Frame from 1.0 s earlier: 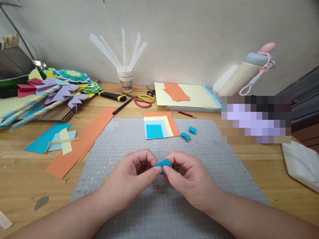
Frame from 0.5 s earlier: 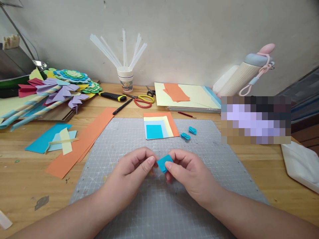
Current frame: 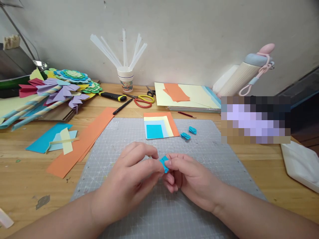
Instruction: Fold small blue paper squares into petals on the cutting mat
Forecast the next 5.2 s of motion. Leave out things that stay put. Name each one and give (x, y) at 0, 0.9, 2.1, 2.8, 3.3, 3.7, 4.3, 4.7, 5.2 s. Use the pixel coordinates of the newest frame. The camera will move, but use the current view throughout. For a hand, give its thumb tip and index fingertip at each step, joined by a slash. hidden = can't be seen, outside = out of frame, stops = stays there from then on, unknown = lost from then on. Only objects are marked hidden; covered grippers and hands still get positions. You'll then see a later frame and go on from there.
folded blue paper petal: (164, 164) (161, 160) (201, 128) stops
small blue paper square: (155, 131) (155, 131) (155, 131) (151, 129) (162, 148) (160, 146) (160, 151) stops
left hand: (158, 168)/(167, 173) (159, 154)/(154, 162) (145, 138)/(145, 138) (142, 140)/(144, 136) (154, 152)/(160, 154) (156, 147)/(150, 151) (159, 152)/(155, 157) stops
right hand: (167, 162)/(172, 173) (169, 162)/(170, 166) (208, 124)/(213, 127) (156, 136)/(160, 127) (163, 147)/(162, 151) (171, 142)/(157, 145) (161, 154)/(160, 153) (163, 151)/(161, 155) (164, 150)/(164, 155)

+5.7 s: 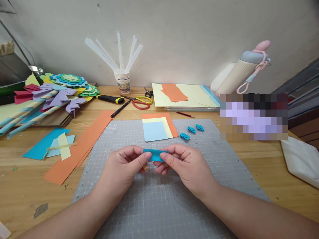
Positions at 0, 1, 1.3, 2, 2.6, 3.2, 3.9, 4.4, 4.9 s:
small blue paper square: (156, 155) (160, 173) (157, 160) (158, 166) (159, 166) (154, 159) (151, 157) (152, 157) (149, 159)
left hand: (157, 152)/(151, 160) (162, 166)/(159, 172) (158, 156)/(155, 163) (160, 163)/(157, 169) (160, 163)/(156, 168) (156, 156)/(151, 162) (153, 153)/(148, 160) (154, 153)/(149, 160) (157, 158)/(147, 169)
right hand: (163, 152)/(162, 156) (161, 163)/(166, 168) (159, 165)/(164, 166) (163, 160)/(171, 164) (173, 147)/(171, 161) (160, 159)/(169, 170) (160, 164)/(169, 177) (162, 162)/(175, 173) (162, 158)/(167, 163)

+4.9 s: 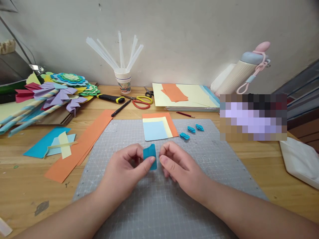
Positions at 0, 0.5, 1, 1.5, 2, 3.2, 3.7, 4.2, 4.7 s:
small blue paper square: (150, 157) (157, 159) (161, 160) (160, 160) (153, 158) (155, 156) (155, 154) stops
left hand: (157, 157)/(148, 167) (162, 167)/(150, 174) (156, 154)/(153, 143) (162, 167)/(165, 169) (159, 157)/(149, 156) (160, 154)/(154, 159) (157, 150)/(152, 158) stops
right hand: (162, 156)/(167, 162) (164, 157)/(162, 162) (164, 152)/(166, 156) (162, 152)/(163, 159) (159, 161)/(155, 164) (159, 155)/(159, 158) (161, 152)/(162, 155) stops

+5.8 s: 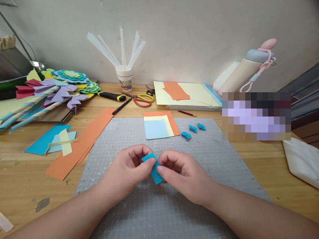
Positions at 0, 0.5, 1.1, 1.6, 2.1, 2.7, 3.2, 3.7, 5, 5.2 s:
small blue paper square: (154, 169) (158, 161) (159, 162) (160, 161) (162, 156) (161, 156) (163, 154) (155, 157) (154, 168) (158, 150)
left hand: (164, 160)/(156, 163) (168, 164)/(158, 168) (161, 154)/(153, 161) (161, 152)/(160, 165) (163, 157)/(158, 173) (161, 157)/(160, 176) (158, 155)/(157, 159) (157, 153)/(158, 150) (156, 156)/(160, 145) (159, 162)/(162, 154)
right hand: (161, 169)/(166, 175) (165, 160)/(172, 170) (164, 159)/(172, 169) (164, 163)/(175, 170) (166, 155)/(174, 167) (165, 155)/(168, 166) (164, 155)/(164, 162) (159, 167)/(170, 170) (164, 159)/(171, 156) (168, 151)/(171, 148)

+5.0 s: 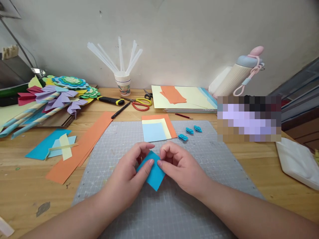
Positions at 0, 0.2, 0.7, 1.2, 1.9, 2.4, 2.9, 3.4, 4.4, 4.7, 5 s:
small blue paper square: (152, 171) (156, 153) (152, 157) (150, 160) stops
left hand: (154, 158)/(158, 148) (157, 165)/(160, 157) (153, 162)/(154, 169) (150, 169)/(151, 175) (152, 163)/(145, 173) (150, 163)/(144, 172) (149, 164)/(145, 170) (148, 171)/(154, 179) (149, 172)/(153, 180) (154, 176)/(157, 182) (147, 176)/(146, 185)
right hand: (162, 162)/(168, 158) (165, 154)/(169, 151) (162, 159)/(163, 158) (167, 168)/(163, 171) (165, 165)/(168, 168) (164, 163)/(167, 167) (165, 164)/(168, 167) (165, 164)/(168, 168) (165, 179)/(162, 180) (171, 181)/(169, 186) (172, 181)/(168, 184)

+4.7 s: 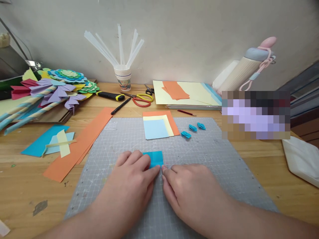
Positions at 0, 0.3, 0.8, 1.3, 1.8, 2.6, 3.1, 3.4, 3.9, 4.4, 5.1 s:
small blue paper square: (153, 159) (153, 160) (154, 160) (154, 160) (155, 162) (165, 160) (164, 174) (156, 152) (155, 160) (155, 161) (156, 162)
left hand: (156, 174)/(159, 180) (148, 175)/(147, 183) (153, 166)/(151, 173) (154, 167)/(156, 166) (157, 163)/(159, 166) (148, 156)/(148, 165) (162, 167)/(161, 162) (158, 153)/(148, 147) (152, 158)/(156, 157) (152, 163)/(155, 166) (152, 174)/(158, 183)
right hand: (174, 180)/(171, 185) (174, 180)/(170, 183) (166, 169)/(168, 169) (167, 165)/(168, 167) (163, 162)/(163, 161) (176, 148)/(181, 157) (164, 158)/(166, 159) (170, 162)/(165, 152) (168, 159)/(165, 167) (168, 162)/(164, 171) (168, 166)/(170, 170)

